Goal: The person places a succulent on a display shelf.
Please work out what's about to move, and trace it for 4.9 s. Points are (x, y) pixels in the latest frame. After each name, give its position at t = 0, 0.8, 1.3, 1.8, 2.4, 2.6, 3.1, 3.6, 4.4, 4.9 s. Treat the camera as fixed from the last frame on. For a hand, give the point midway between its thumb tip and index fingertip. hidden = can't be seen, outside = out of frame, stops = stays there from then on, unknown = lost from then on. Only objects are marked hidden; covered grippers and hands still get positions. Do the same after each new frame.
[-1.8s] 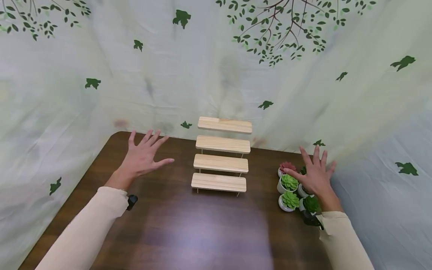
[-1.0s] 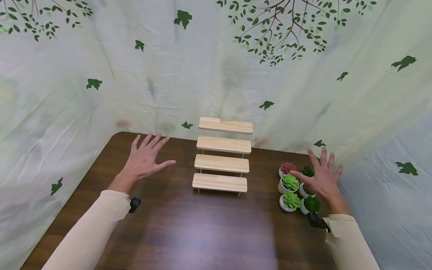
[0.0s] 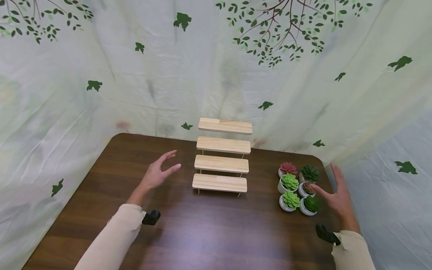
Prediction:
dark green succulent in round white pot: (310, 205) (310, 205) (310, 205) (310, 205) (310, 205) (311, 206) (319, 200) (312, 186) (279, 154) (259, 136)
left hand: (172, 158) (181, 176) (186, 183) (188, 184) stops
right hand: (317, 174) (319, 196) (309, 202) (303, 203) (301, 204) (302, 204) (311, 199) (306, 184) (272, 154) (253, 137)

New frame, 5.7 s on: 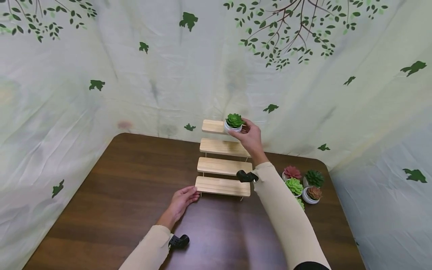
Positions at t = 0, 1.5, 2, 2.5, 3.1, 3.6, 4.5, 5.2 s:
dark green succulent in round white pot: (234, 124) (211, 119) stops
right hand: (228, 124) (206, 119) (225, 125) (251, 139) (281, 165) (297, 184) (292, 206) (287, 206)

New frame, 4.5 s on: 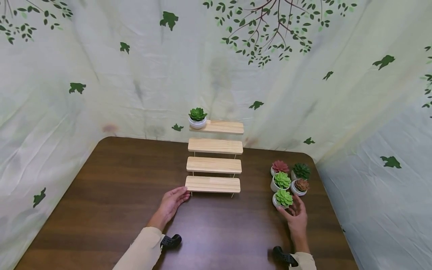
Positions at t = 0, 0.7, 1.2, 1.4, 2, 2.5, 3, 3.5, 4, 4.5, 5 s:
light green succulent in short white pot: (283, 200) (283, 199) (281, 200) (278, 202) (270, 187) (260, 168) (252, 147) (237, 128) (227, 121) (220, 121) (218, 119)
right hand: (280, 200) (276, 200) (274, 201) (272, 202) (264, 189) (254, 168) (244, 147) (230, 130) (220, 122) (214, 122) (212, 119)

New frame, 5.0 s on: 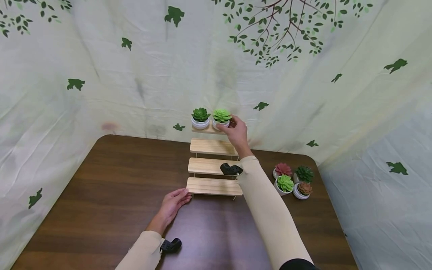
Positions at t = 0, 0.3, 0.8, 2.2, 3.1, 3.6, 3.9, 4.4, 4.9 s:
brown succulent in round white pot: (302, 191) (302, 191) (302, 191) (302, 191) (304, 189) (303, 190) (303, 190) (310, 189) (308, 175)
right hand: (215, 120) (221, 120) (247, 133) (308, 181) (297, 191) (295, 189) (297, 190) (303, 187) (300, 174)

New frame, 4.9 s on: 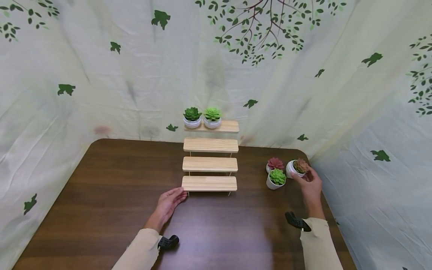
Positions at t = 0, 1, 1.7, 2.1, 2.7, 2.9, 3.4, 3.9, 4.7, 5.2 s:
brown succulent in round white pot: (298, 168) (265, 141) (248, 125) (236, 121) (231, 120) stops
right hand: (290, 168) (259, 140) (241, 126) (230, 122) (225, 120) (227, 120) (249, 133) (268, 153) (277, 179) (271, 181)

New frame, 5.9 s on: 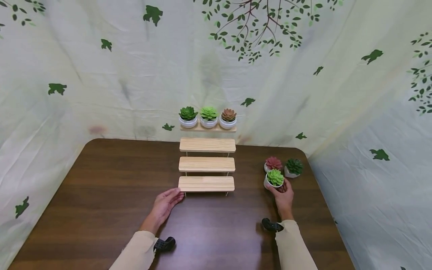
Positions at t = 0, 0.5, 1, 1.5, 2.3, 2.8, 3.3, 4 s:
light green succulent in tall white pot: (273, 180) (271, 181) (265, 174) (251, 162) (218, 143) (200, 137) (188, 137) (186, 137)
right hand: (268, 180) (265, 181) (260, 175) (246, 162) (215, 142) (196, 138) (184, 139) (185, 140)

